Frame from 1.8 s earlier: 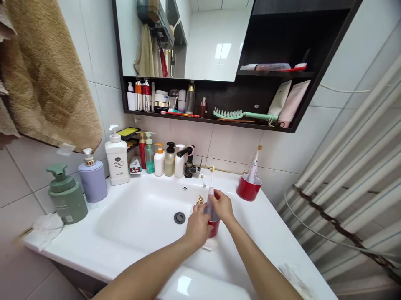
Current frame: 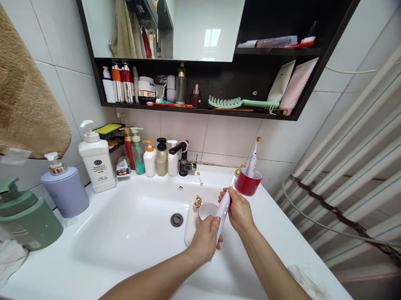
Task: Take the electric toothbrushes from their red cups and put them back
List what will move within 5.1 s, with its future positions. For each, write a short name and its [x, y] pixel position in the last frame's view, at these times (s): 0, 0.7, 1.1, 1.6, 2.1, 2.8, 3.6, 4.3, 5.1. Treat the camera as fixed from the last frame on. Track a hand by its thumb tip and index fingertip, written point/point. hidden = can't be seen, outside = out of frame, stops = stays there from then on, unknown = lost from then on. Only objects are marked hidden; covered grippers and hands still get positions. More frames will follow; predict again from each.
pink and blue gradient electric toothbrush: [219, 223] [204, 216] [205, 214] [206, 214] [220, 231] [221, 231] [221, 231] [219, 229] [213, 208]
red cup with gold ornament: [207, 217] [207, 217] [207, 217] [207, 217] [207, 217] [207, 217] [207, 217] [207, 217] [211, 227]
white toothbrush head: [234, 179] [221, 177] [205, 176] stops
white toothbrush head: [200, 178] [200, 178] [200, 178] [200, 175] [241, 184] [240, 181] [237, 178] [234, 178] [214, 175]
left hand: [219, 215]/[222, 231] [201, 201]/[209, 216] [200, 200]/[210, 213] [202, 202]/[212, 217] [219, 218]/[222, 233] [220, 218]/[225, 234] [219, 217]/[225, 234] [216, 213]/[224, 231] [211, 229]/[212, 225]
right hand: [229, 187]/[226, 190] [221, 184]/[222, 186] [206, 178]/[206, 180] [204, 179]/[203, 178] [236, 185]/[236, 188] [236, 184]/[235, 191] [233, 184]/[232, 190] [230, 184]/[228, 192] [212, 200]/[211, 200]

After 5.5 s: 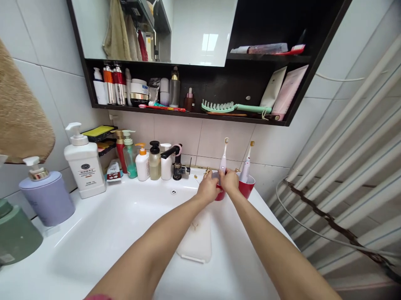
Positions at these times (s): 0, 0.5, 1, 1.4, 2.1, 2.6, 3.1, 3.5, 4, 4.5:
Hello Kitty electric toothbrush: [244, 172] [244, 172] [244, 172] [244, 172] [244, 172] [255, 187] [198, 211] [190, 203] [191, 242] [197, 247]
red cup with gold ornament: [219, 190] [220, 184] stops
red cup with gold ornament: [244, 187] [244, 187] [244, 187] [244, 187] [244, 187] [250, 207] [199, 229] [196, 227] [194, 221] [194, 221]
white toothbrush head with yellow bristles: [251, 149] [251, 149] [251, 149] [251, 149] [251, 149] [260, 158] [197, 174] [177, 154] [209, 187] [217, 189]
left hand: [222, 191]/[220, 187] [222, 182]/[220, 175] [216, 174]/[211, 159] [244, 186]/[220, 145] [196, 186]/[205, 210] [202, 224]/[201, 235] [206, 203]/[201, 194] [190, 187]/[188, 181] [202, 224]/[202, 226] [200, 220]/[206, 236]
right hand: [219, 170]/[219, 173] [220, 166]/[221, 165] [228, 170]/[234, 159] [241, 187]/[255, 155] [232, 179]/[233, 185] [248, 205]/[251, 205] [201, 232]/[202, 232] [200, 230]/[200, 226] [202, 199]/[197, 200] [211, 198]/[208, 200]

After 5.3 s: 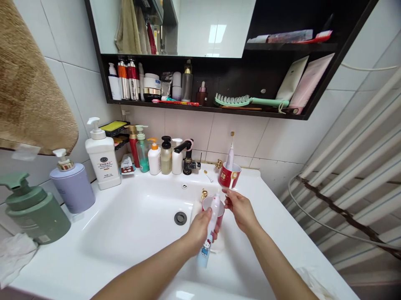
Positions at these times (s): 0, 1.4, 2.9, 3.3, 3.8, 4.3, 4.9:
Hello Kitty electric toothbrush: [209, 232] [213, 238] [216, 238] [216, 237] [215, 237] stops
white toothbrush head: [208, 175] [235, 182] [232, 181] stops
white toothbrush head with yellow bristles: [232, 182] [204, 177] stops
left hand: [211, 207]/[218, 222] [213, 211]/[223, 229] [216, 211]/[223, 227] [216, 210]/[225, 226] [217, 210]/[223, 226] [218, 212]/[220, 226] [215, 208]/[223, 224]

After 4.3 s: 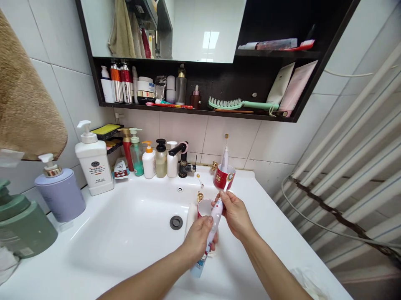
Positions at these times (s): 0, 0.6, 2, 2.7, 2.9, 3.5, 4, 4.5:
pink and blue gradient electric toothbrush: [224, 165] [224, 165] [224, 165] [224, 165] [224, 165] [224, 165] [224, 172] [215, 207]
Hello Kitty electric toothbrush: [209, 238] [209, 238] [216, 185] [221, 208] [248, 196] [255, 170] stops
red cup with gold ornament: [224, 178] [224, 178] [224, 178] [224, 178] [224, 178] [224, 178] [226, 186] [216, 232]
red cup with gold ornament: [206, 212] [206, 212] [206, 212] [222, 229] [248, 217] [255, 185] [251, 184] [251, 184]
white toothbrush head: [226, 183] [227, 181] [234, 149] [226, 174] [259, 161] [264, 147] [260, 147] [260, 147]
white toothbrush head: [226, 142] [226, 142] [226, 142] [226, 142] [226, 142] [226, 142] [225, 147] [218, 172]
left hand: [212, 215]/[215, 230] [210, 211]/[218, 227] [215, 202]/[215, 191] [221, 231]/[226, 226] [248, 220]/[251, 215] [254, 185]/[256, 184] [226, 190]/[226, 187] [216, 237]/[218, 231]
right hand: [221, 192]/[220, 199] [221, 191]/[217, 199] [223, 173]/[220, 172] [225, 194]/[220, 195] [253, 184]/[248, 185] [258, 162]/[254, 165] [258, 163]/[255, 160] [217, 196]/[214, 190]

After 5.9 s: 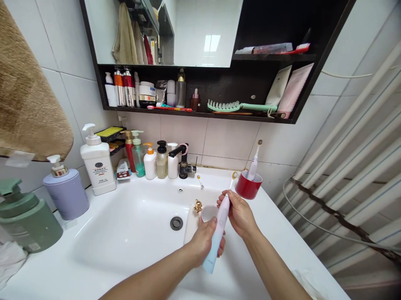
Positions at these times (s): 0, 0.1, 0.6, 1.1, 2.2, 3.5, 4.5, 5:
pink and blue gradient electric toothbrush: [217, 233] [217, 233] [218, 235] [219, 237] [218, 235] [202, 218] [219, 240] [218, 238]
white toothbrush head: [232, 182] [232, 181] [233, 182] [234, 182] [236, 184] [204, 180] stops
white toothbrush head with yellow bristles: [200, 181] [200, 181] [200, 181] [200, 181] [200, 181] [197, 179] [238, 185] [235, 182]
left hand: [215, 215]/[223, 234] [215, 215]/[223, 234] [217, 215]/[226, 236] [215, 215]/[225, 237] [218, 217]/[224, 235] [196, 201]/[208, 216] [215, 217]/[227, 239] [213, 214]/[226, 238]
right hand: [228, 191]/[225, 193] [229, 191]/[225, 193] [229, 191]/[226, 193] [230, 190]/[227, 194] [230, 191]/[228, 194] [199, 183]/[198, 183] [232, 188]/[234, 194] [230, 188]/[228, 193]

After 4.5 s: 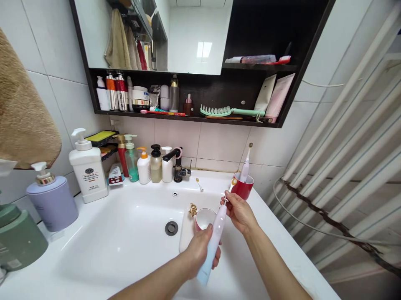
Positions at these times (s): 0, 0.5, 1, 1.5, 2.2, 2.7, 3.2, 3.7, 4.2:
pink and blue gradient electric toothbrush: [213, 243] [213, 242] [212, 240] [210, 239] [208, 232] [221, 206] [218, 192] [223, 171] [223, 169]
red cup with gold ornament: [204, 224] [204, 224] [204, 224] [204, 224] [204, 224] [208, 232] [215, 206] [222, 183] [222, 183]
white toothbrush head with yellow bristles: [231, 187] [228, 185] [226, 185] [224, 184] [226, 182] [248, 171] [226, 163] [227, 147] [225, 147]
left hand: [209, 220]/[221, 242] [207, 218]/[221, 241] [207, 217]/[219, 239] [208, 217]/[217, 238] [207, 213]/[215, 233] [202, 233]/[206, 224] [214, 210]/[217, 207] [224, 183]/[224, 180] [221, 171]/[217, 160]
right hand: [225, 191]/[228, 196] [223, 190]/[222, 196] [221, 190]/[219, 196] [219, 190]/[217, 198] [222, 191]/[213, 197] [234, 188]/[229, 184] [221, 177]/[217, 179] [224, 158]/[221, 160] [229, 162]/[233, 152]

